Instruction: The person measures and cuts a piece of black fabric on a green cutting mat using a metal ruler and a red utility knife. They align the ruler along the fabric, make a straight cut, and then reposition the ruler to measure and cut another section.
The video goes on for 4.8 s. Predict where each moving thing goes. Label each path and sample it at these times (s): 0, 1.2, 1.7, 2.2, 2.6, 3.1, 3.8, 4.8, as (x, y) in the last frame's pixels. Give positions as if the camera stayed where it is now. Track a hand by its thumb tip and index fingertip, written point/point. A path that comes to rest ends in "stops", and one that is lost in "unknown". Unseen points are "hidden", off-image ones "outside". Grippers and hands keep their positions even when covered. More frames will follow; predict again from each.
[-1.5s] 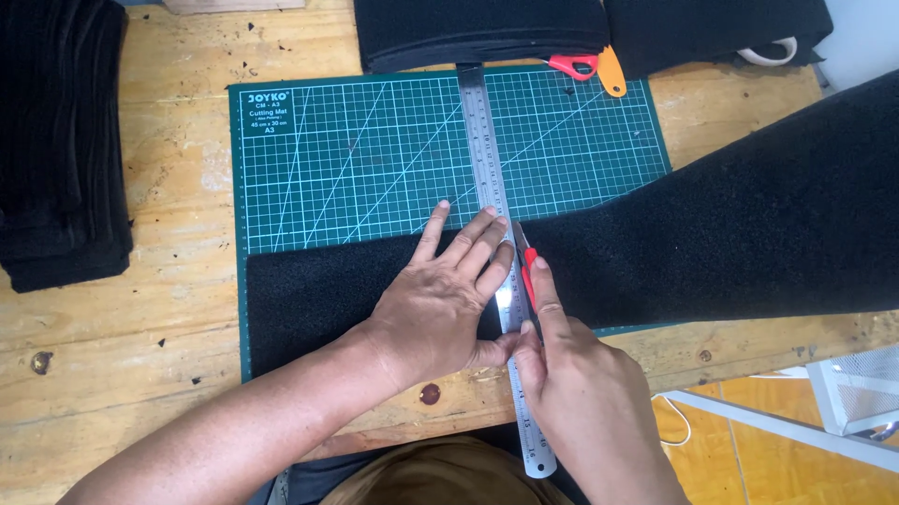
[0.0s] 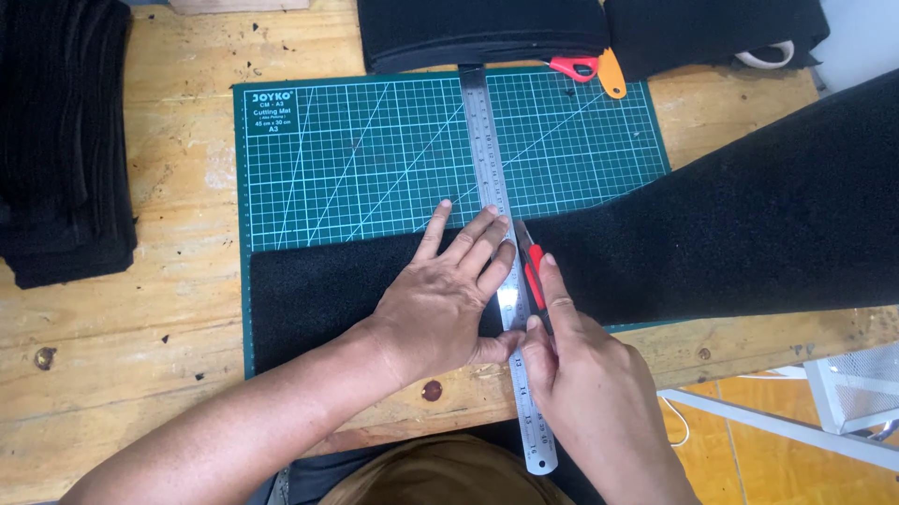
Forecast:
red utility knife: (535, 269) (538, 315) (572, 287) (581, 280) (536, 273) (532, 278) (548, 370) (563, 410)
right hand: (530, 336)/(547, 264) (540, 394)/(548, 310) (563, 358)/(598, 286) (567, 341)/(598, 279) (531, 338)/(550, 268) (530, 344)/(543, 272) (551, 440)/(559, 378) (566, 477)/(584, 416)

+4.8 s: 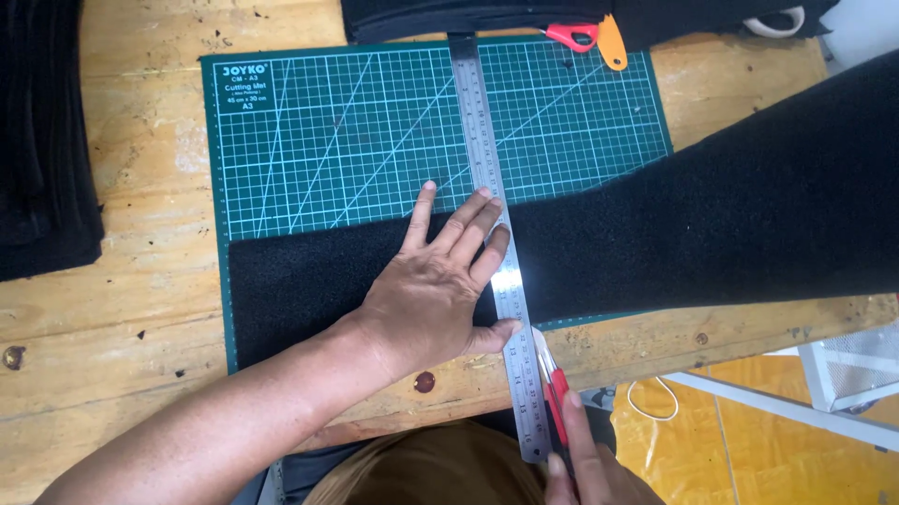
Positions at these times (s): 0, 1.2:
red utility knife: (558, 393) (565, 205)
right hand: (560, 458)/(579, 399) (563, 247)/(585, 219)

